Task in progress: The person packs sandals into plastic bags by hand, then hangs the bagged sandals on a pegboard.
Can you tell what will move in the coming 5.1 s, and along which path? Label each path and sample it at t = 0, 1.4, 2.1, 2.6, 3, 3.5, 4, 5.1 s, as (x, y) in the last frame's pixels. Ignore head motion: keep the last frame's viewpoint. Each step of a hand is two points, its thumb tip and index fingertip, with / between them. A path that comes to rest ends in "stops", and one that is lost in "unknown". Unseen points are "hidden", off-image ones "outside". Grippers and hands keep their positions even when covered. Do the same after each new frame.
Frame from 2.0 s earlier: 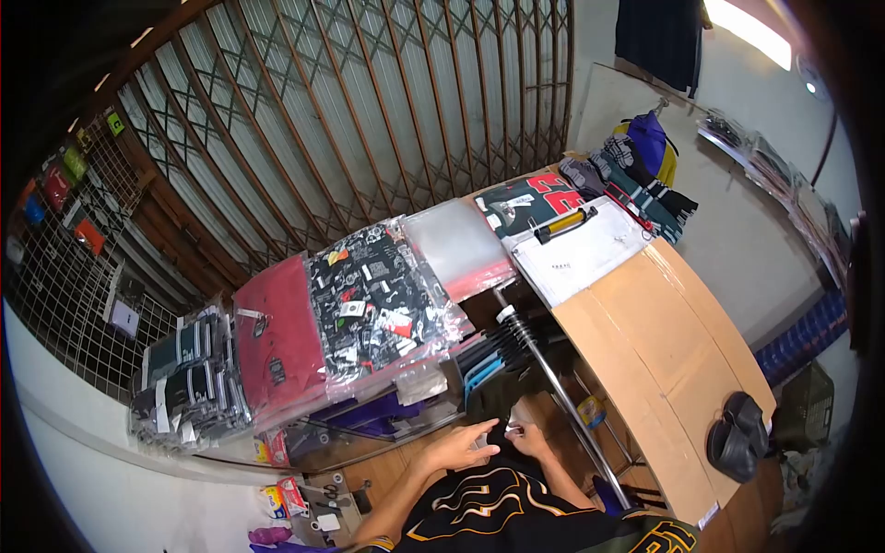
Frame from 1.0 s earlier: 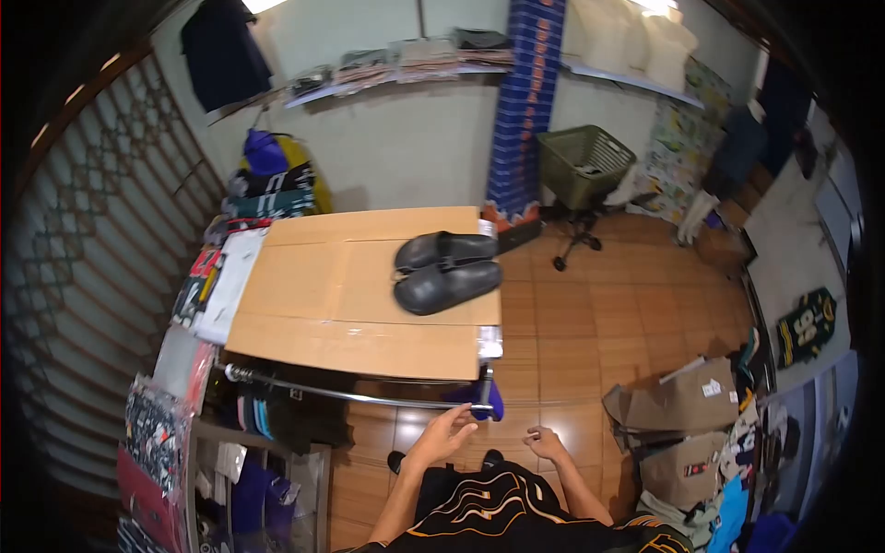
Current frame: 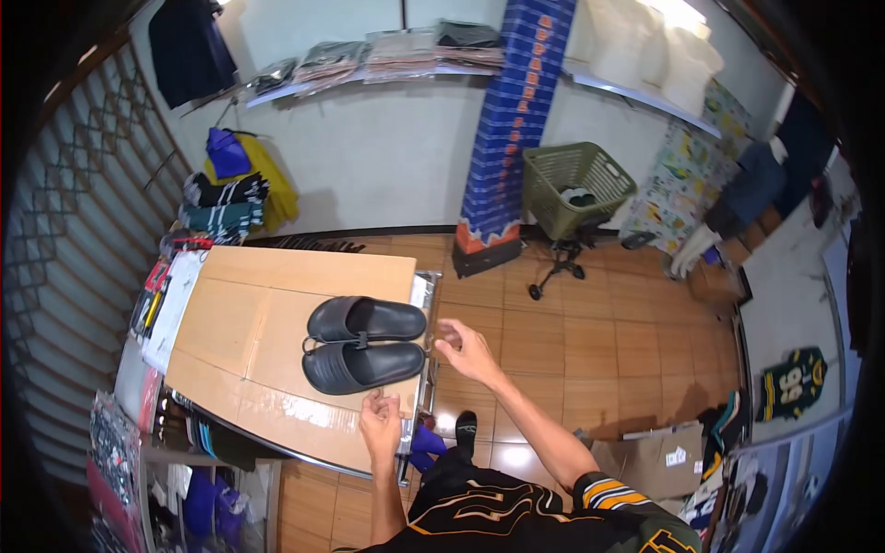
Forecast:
pair of black slide sandals: (364, 343) (599, 209) (605, 176) (599, 174) (598, 175) (591, 183) (598, 169) (578, 155)
left hand: (395, 397)/(379, 392) (603, 237)/(571, 223) (602, 194)/(580, 188) (594, 195)/(582, 193) (594, 196)/(581, 198) (586, 214)/(573, 214) (594, 203)/(590, 207) (475, 253)/(462, 261)
right hand: (439, 343)/(442, 323) (616, 248)/(623, 245) (618, 207)/(624, 206) (614, 198)/(618, 197) (611, 194)/(613, 195) (604, 202)/(610, 201) (602, 191)/(603, 193) (496, 214)/(492, 214)

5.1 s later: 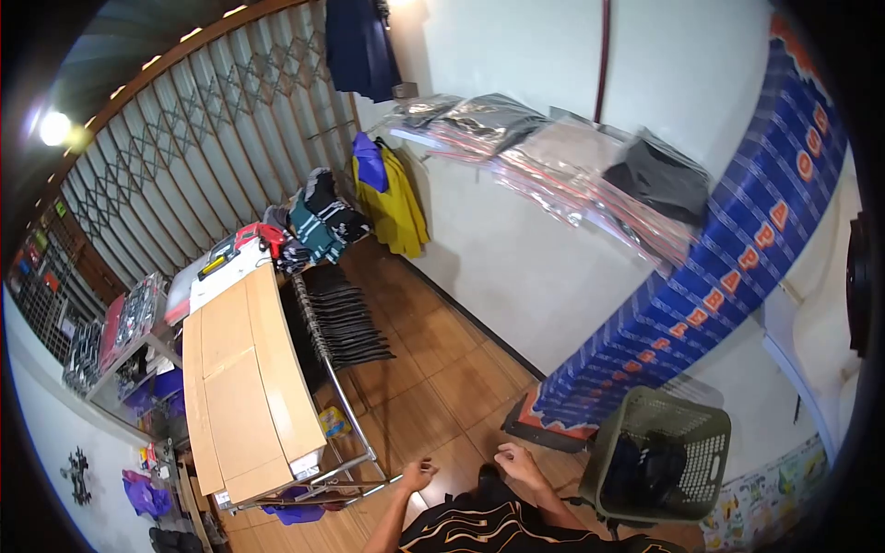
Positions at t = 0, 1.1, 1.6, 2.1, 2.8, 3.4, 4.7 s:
pair of grey slide sandals: (426, 109) (426, 109) (426, 109) (428, 107) (409, 101) (395, 159) (299, 461)
clear plastic zip bag: (423, 113) (423, 113) (423, 113) (427, 109) (412, 101) (396, 143) (314, 475)
left hand: (438, 468)/(429, 459) (425, 230)/(423, 225) (392, 118)/(388, 114) (401, 98)/(396, 102) (385, 105)/(378, 101) (373, 172)/(361, 161) (285, 509)/(282, 497)
right hand: (497, 456)/(500, 448) (456, 240)/(456, 239) (413, 126)/(420, 120) (424, 109)/(448, 113) (415, 115)/(430, 105) (423, 169)/(431, 156) (314, 436)/(308, 417)

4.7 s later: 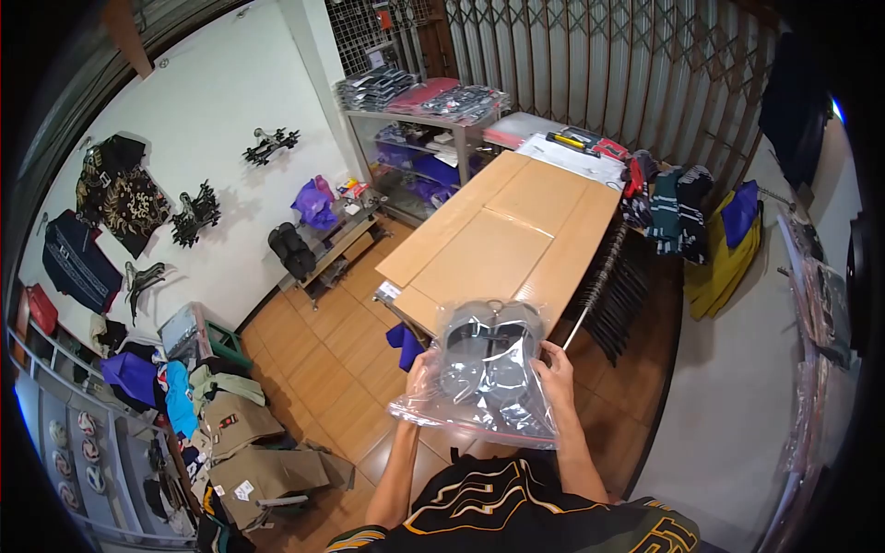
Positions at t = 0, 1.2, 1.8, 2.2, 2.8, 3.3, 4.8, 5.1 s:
pair of grey slide sandals: (491, 355) (495, 250) (502, 236) stops
clear plastic zip bag: (483, 373) (488, 265) (496, 250) (492, 255) stops
left hand: (430, 363)/(438, 353) (454, 259)/(459, 247) (461, 238)/(468, 233) (427, 266)/(433, 261) (454, 287)/(465, 274) (482, 302)/(493, 292) (492, 294)/(496, 293) (473, 296)/(482, 292)
right hand: (530, 360)/(541, 342) (519, 266)/(529, 265) (531, 259)/(541, 263) (505, 317)/(508, 321) (498, 315)/(498, 315) (493, 309)/(493, 311) (493, 319)/(492, 322) (486, 311)/(497, 318)

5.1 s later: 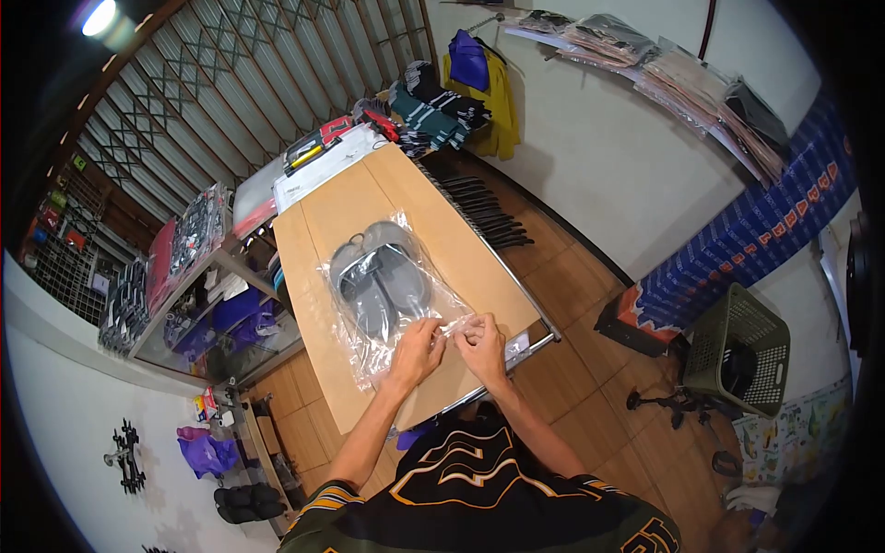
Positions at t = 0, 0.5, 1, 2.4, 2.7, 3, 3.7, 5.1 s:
pair of grey slide sandals: (380, 279) (380, 279) (380, 279) (380, 279) (380, 279) (377, 279) (381, 297) (406, 335)
clear plastic zip bag: (393, 300) (389, 297) (384, 292) (381, 299) (380, 300) (381, 305) (377, 318) (271, 239)
left hand: (443, 337)/(444, 325) (415, 333)/(409, 321) (369, 342)/(361, 335) (376, 377)/(369, 371) (376, 383)/(365, 377) (362, 393)/(352, 388) (317, 292)/(308, 282) (188, 171)/(188, 174)
right hand: (461, 331)/(473, 323) (458, 335)/(473, 322) (455, 338)/(473, 322) (448, 351)/(457, 354) (407, 347)/(401, 326) (366, 305)/(364, 270) (366, 333)/(375, 305) (397, 375)/(401, 350)

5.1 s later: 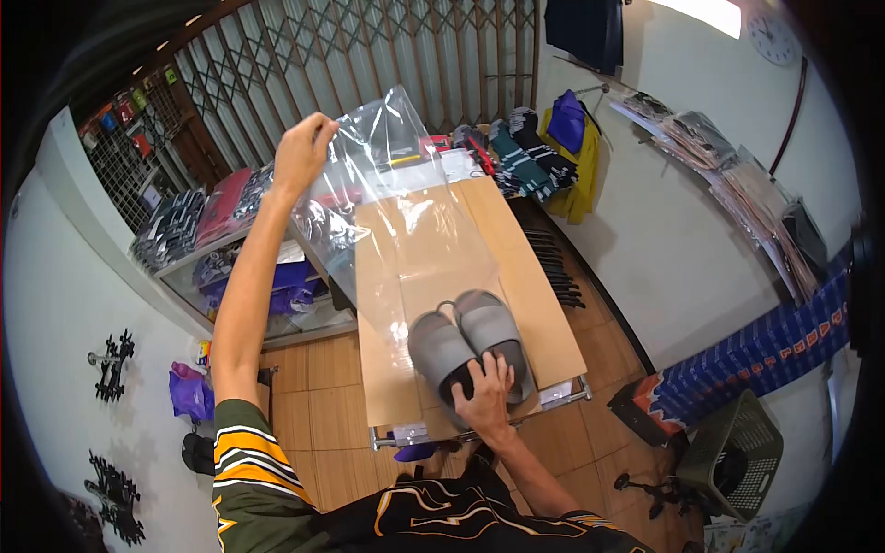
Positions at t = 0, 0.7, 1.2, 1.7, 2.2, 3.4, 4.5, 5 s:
clear plastic zip bag: (391, 221) (211, 354) (226, 390) (258, 326) (272, 251) (340, 165) (344, 172) (343, 174)
left hand: (336, 124)/(331, 128) (162, 352)/(156, 348) (176, 373)/(172, 369) (202, 303)/(199, 295) (227, 242)/(226, 225) (308, 138)/(310, 126) (328, 152)/(330, 139) (332, 192)/(329, 187)
right hand: (457, 384)/(469, 363) (275, 399)/(298, 368) (225, 343)/(229, 347) (274, 263)/(275, 269) (298, 208)/(300, 213) (369, 112)/(372, 114) (332, 190)/(339, 180) (336, 184)/(348, 173)

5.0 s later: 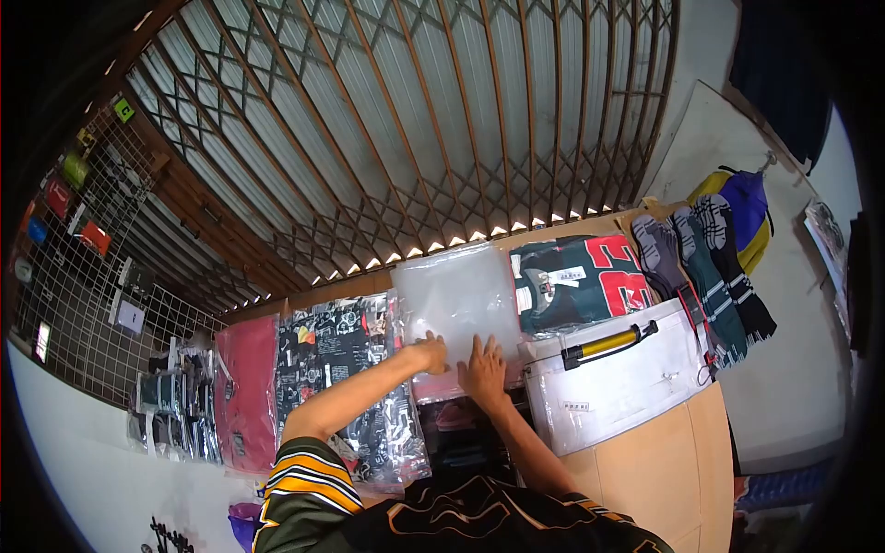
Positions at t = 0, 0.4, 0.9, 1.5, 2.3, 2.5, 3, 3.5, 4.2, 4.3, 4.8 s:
clear plastic zip bag: (458, 317) (454, 315) (455, 322) (463, 347) (463, 347) (463, 347) (463, 347) (463, 347) (463, 347) (463, 347) hidden
left hand: (449, 369)/(434, 343) (456, 411)/(440, 388) (455, 425)/(435, 407) (430, 552)/(454, 522) outside outside outside outside unknown
right hand: (463, 368)/(481, 339) (469, 338)/(487, 313) (472, 385)/(492, 361) (458, 519)/(472, 510) outside outside outside unknown

